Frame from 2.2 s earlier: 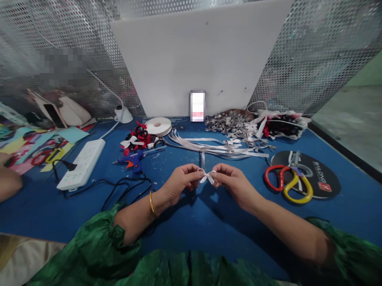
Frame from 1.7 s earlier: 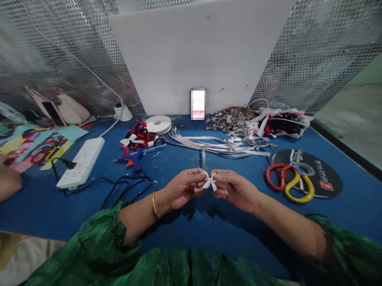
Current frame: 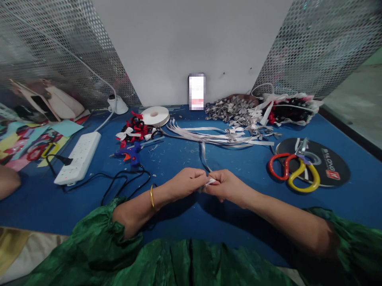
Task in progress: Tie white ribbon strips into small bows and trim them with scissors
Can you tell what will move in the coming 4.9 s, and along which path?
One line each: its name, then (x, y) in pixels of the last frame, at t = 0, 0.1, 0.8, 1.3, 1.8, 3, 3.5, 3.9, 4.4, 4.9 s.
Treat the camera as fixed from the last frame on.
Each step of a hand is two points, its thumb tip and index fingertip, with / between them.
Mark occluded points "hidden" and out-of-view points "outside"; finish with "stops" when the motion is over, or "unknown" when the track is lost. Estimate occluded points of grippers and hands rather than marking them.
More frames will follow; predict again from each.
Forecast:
small white ribbon bow: (210, 181) (208, 182) (208, 179) (209, 177) (207, 179) (208, 173) (209, 177) (208, 177) (206, 172) (209, 179)
left hand: (214, 178)/(202, 187) (212, 177)/(201, 184) (210, 172)/(209, 181) (209, 170)/(205, 178) (208, 176)/(202, 180) (204, 162)/(199, 173) (208, 171)/(203, 178) (208, 170)/(204, 177) (213, 175)/(205, 175) (213, 180)/(204, 178)
right hand: (201, 191)/(216, 188) (200, 191)/(216, 188) (200, 187)/(209, 189) (204, 177)/(207, 175) (205, 181)/(211, 189) (213, 168)/(215, 173) (211, 169)/(222, 179) (211, 172)/(220, 179) (211, 167)/(216, 178) (211, 171)/(221, 179)

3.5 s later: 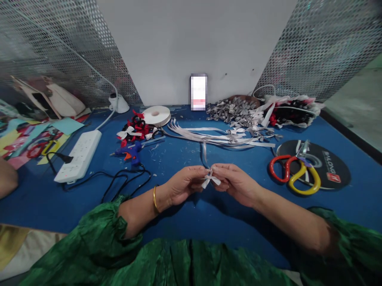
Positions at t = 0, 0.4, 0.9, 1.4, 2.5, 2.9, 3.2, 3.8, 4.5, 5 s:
small white ribbon bow: (210, 178) (209, 178) (207, 173) (210, 179) (210, 180) (208, 184) (194, 207) (198, 194) (210, 170) (206, 165)
left hand: (210, 172)/(204, 178) (209, 170)/(206, 177) (214, 175)/(206, 175) (214, 180)/(205, 178) (214, 179)/(207, 177) (208, 167)/(208, 174) (204, 162)/(202, 166) (208, 165)/(206, 170) (209, 168)/(206, 168) (208, 166)/(204, 167)
right hand: (213, 169)/(223, 180) (212, 173)/(221, 180) (213, 167)/(217, 179) (212, 172)/(223, 180) (211, 174)/(223, 181) (215, 164)/(216, 174) (207, 177)/(212, 181) (207, 188)/(205, 189) (220, 161)/(219, 157) (212, 167)/(212, 166)

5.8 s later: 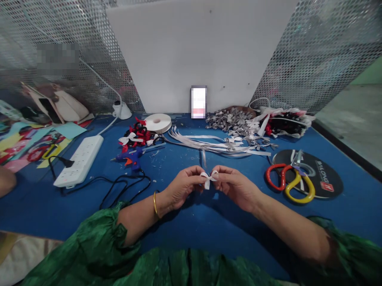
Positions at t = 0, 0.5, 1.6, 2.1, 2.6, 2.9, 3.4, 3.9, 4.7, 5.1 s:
small white ribbon bow: (208, 179) (211, 187) (209, 177) (210, 180) (213, 170) (206, 178) (207, 175) (207, 176) (210, 178) (211, 182)
left hand: (208, 179)/(206, 179) (212, 181)/(206, 188) (204, 170)/(207, 174) (209, 175)/(210, 182) (201, 165)/(207, 173) (207, 172)/(206, 174) (207, 173)/(204, 174) (208, 176)/(204, 177) (204, 171)/(203, 180) (206, 177)/(202, 183)
right hand: (213, 175)/(215, 176) (215, 174)/(215, 184) (216, 169)/(220, 179) (214, 172)/(210, 164) (214, 172)/(218, 179) (212, 177)/(214, 182) (210, 175)/(211, 178) (212, 176)/(214, 177) (217, 170)/(220, 177) (215, 176)/(224, 180)

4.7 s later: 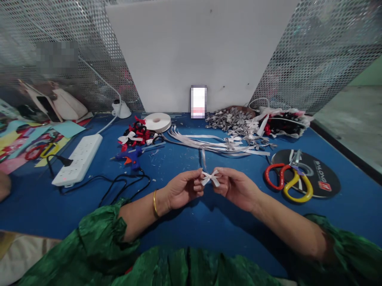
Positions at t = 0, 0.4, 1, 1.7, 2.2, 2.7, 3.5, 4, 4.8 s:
left hand: (204, 170)/(202, 179) (206, 177)/(201, 182) (208, 171)/(207, 174) (199, 163)/(204, 171) (205, 170)/(203, 174) (207, 172)/(204, 175) (210, 175)/(209, 180) (208, 175)/(206, 177) (210, 177)/(210, 180)
right hand: (217, 170)/(220, 176) (214, 175)/(224, 180) (215, 170)/(218, 176) (211, 172)/(208, 170) (212, 170)/(211, 176) (212, 171)/(213, 176) (212, 170)/(211, 177) (205, 178)/(208, 184) (210, 174)/(209, 177)

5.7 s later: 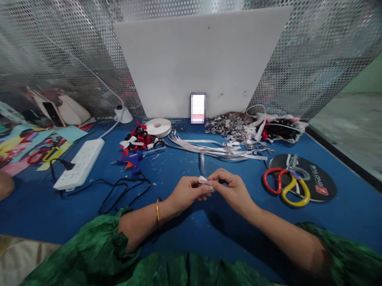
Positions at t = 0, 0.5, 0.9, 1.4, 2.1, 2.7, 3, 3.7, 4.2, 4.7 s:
small white ribbon bow: (205, 181) (207, 183) (206, 179) (206, 181) (209, 181) (207, 178) (209, 182) (198, 170) (199, 169) (218, 204)
scissors with red and yellow handles: (288, 180) (288, 180) (288, 180) (288, 180) (288, 180) (282, 179) (281, 177) (297, 191) (241, 205) (253, 203)
left hand: (214, 188)/(211, 193) (212, 184)/(210, 191) (205, 174)/(206, 183) (206, 177)/(203, 179) (209, 182)/(207, 183) (206, 178)/(205, 178) (209, 182)/(207, 181) (203, 174)/(203, 171) (201, 174)/(201, 168) (221, 210)/(222, 198)
right hand: (208, 181)/(208, 185) (207, 179)/(208, 185) (212, 172)/(211, 181) (210, 178)/(213, 184) (213, 173)/(210, 177) (276, 174)/(285, 173) (276, 183)/(294, 177) (270, 198)/(294, 169) (225, 209)/(236, 187) (232, 202)/(242, 187)

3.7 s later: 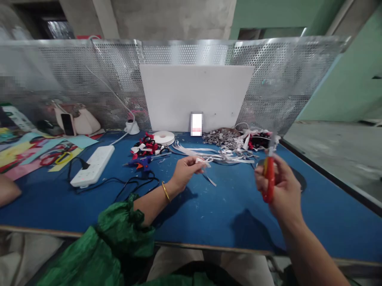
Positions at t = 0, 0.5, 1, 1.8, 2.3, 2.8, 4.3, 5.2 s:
small white ribbon bow: (203, 162) (204, 160) (220, 185) (210, 176) (191, 151) (194, 154) (199, 158) (200, 160)
scissors with red and yellow handles: (270, 168) (236, 182) (244, 179) (228, 164) (226, 173) (224, 175) (222, 175) hidden
left hand: (207, 163)/(206, 163) (206, 163)/(205, 160) (222, 189)/(222, 181) (211, 170)/(213, 176) (193, 150)/(194, 152) (195, 152)/(196, 152) (199, 154)/(201, 158) (200, 156)/(200, 158)
right hand: (255, 175)/(267, 155) (225, 186)/(231, 172) (229, 179)/(236, 171) (218, 172)/(220, 159) (223, 179)/(221, 164) (221, 180)/(219, 167) (218, 180)/(218, 168) unknown

